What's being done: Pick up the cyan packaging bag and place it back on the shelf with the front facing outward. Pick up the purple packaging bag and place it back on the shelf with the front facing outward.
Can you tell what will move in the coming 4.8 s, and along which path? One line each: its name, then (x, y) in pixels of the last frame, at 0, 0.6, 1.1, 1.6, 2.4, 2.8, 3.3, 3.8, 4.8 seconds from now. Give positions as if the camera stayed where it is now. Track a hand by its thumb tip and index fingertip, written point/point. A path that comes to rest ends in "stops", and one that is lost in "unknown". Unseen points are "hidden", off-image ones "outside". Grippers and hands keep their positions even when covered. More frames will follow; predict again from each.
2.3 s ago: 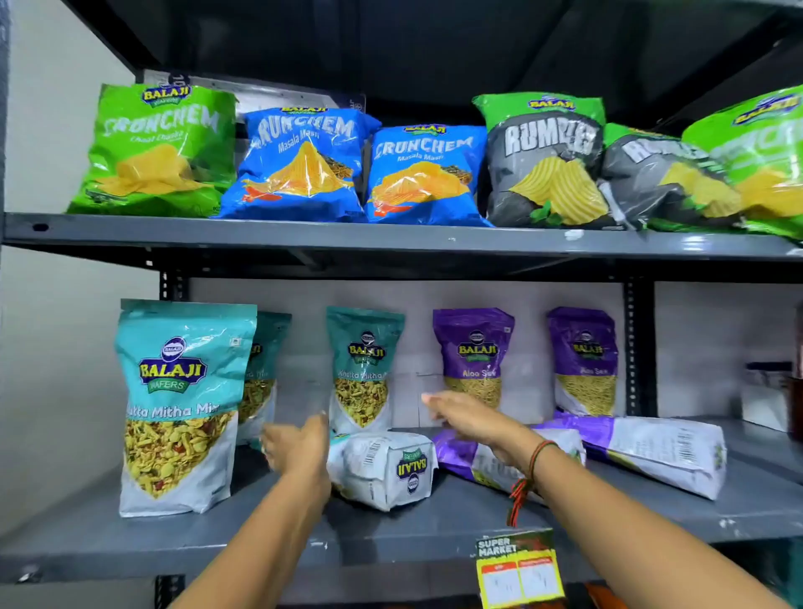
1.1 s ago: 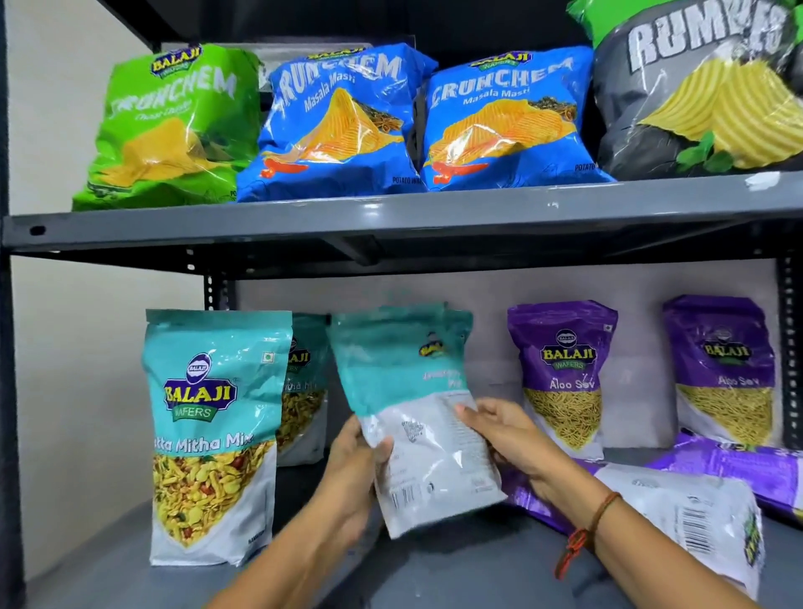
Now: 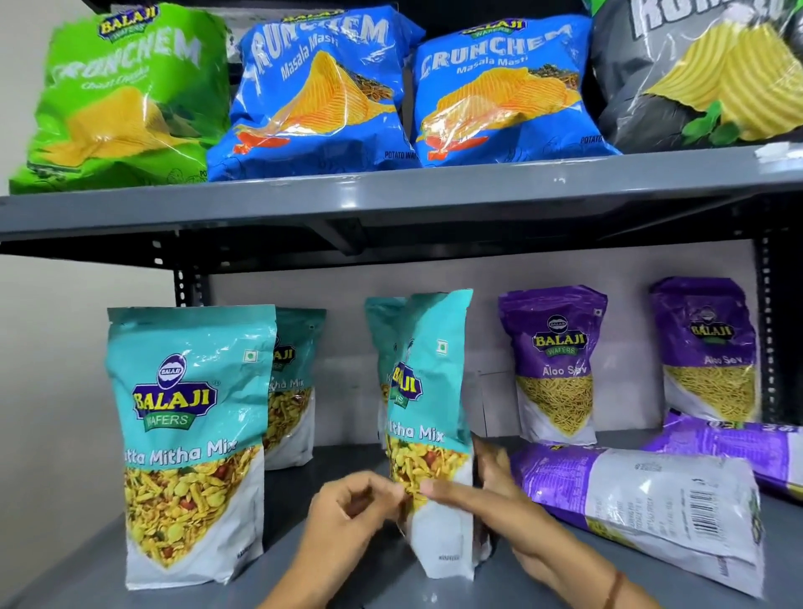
cyan Balaji snack bag: (433, 433) (414, 424) (392, 421) stops
purple Aloo Sev bag: (640, 505) (640, 505) (640, 505) (630, 494) (623, 411) (629, 408) (614, 415) (604, 407) (644, 405)
purple Aloo Sev bag: (747, 450) (747, 450) (747, 450) (747, 450) (747, 450) (747, 450) (747, 450) (747, 450) outside
left hand: (401, 489)/(402, 503) (425, 522)/(380, 449) (547, 535)/(503, 448) (624, 526)/(618, 521) (578, 457)/(582, 434) (568, 429)/(608, 444) (598, 460)/(566, 431) (642, 491)/(574, 453) outside
right hand: (420, 497)/(438, 430) (458, 472)/(450, 450) (576, 387)/(570, 362) (625, 450)/(629, 479) (659, 463)/(677, 426) (676, 534)/(673, 440) (662, 477)/(645, 441) (665, 465)/(645, 436) outside

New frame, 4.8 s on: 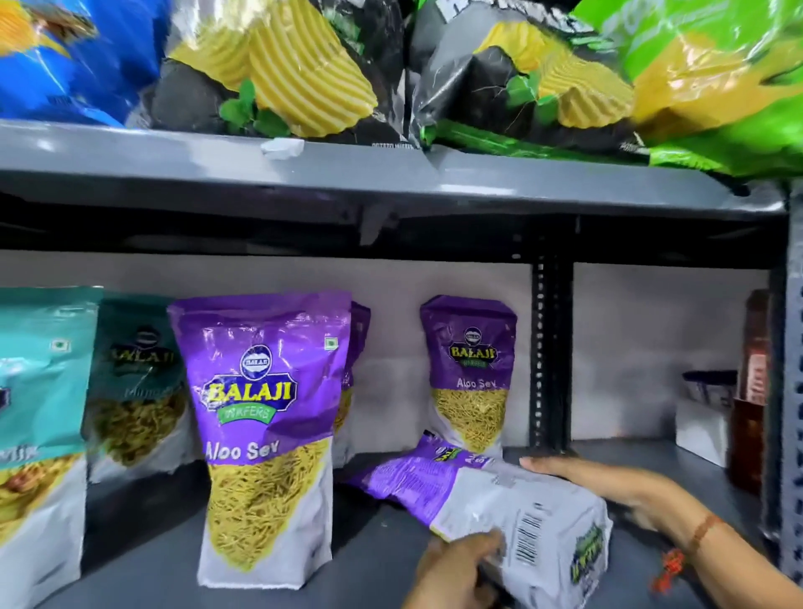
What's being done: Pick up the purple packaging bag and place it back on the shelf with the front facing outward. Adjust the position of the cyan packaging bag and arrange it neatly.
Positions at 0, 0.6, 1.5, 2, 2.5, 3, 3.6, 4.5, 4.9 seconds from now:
purple Aloo Sev bag: (263, 439) (263, 439) (263, 439) (263, 439) (263, 439) (263, 439) (263, 439) (278, 434) (285, 443)
purple Aloo Sev bag: (492, 515) (485, 402) (504, 434) (502, 422) (492, 417) (497, 427) (516, 421) stops
left hand: (513, 572)/(511, 560) (451, 471)/(472, 425) (459, 485)/(499, 493) (487, 493)/(463, 454) (497, 524)/(464, 457) (517, 547)/(474, 486) (471, 469)/(406, 383) (229, 588)/(247, 500) (249, 606)/(247, 515)
right hand: (519, 469)/(511, 494) (532, 444)/(530, 419) (496, 519)/(524, 468) (547, 495)/(539, 462) (533, 506)/(530, 451) (542, 540)/(522, 473) (523, 419)/(575, 336) (273, 583)/(304, 490) (297, 592)/(312, 502)

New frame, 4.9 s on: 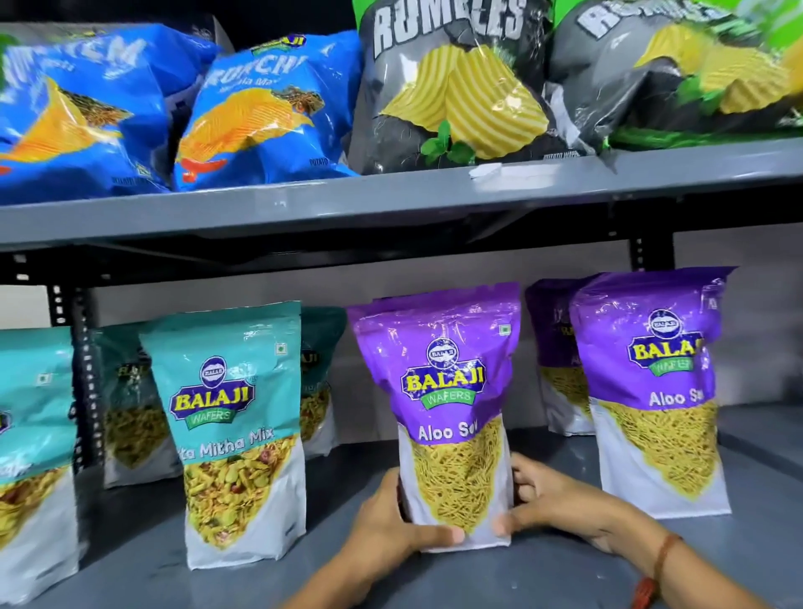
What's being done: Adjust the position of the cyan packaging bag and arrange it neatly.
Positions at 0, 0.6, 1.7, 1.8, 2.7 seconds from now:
cyan Balaji snack bag: (233, 434) (233, 434) (251, 432) (250, 432) (205, 433)
cyan Balaji snack bag: (34, 462) (34, 462) (34, 462) (34, 462) (77, 444)
left hand: (465, 542)/(427, 478) (316, 478)/(292, 422) (192, 575)/(206, 499) (192, 579)/(210, 498) outside
right hand: (493, 536)/(475, 467) (428, 435)/(477, 373) (222, 570)/(261, 476) (226, 571)/(264, 472) outside/(86, 503)

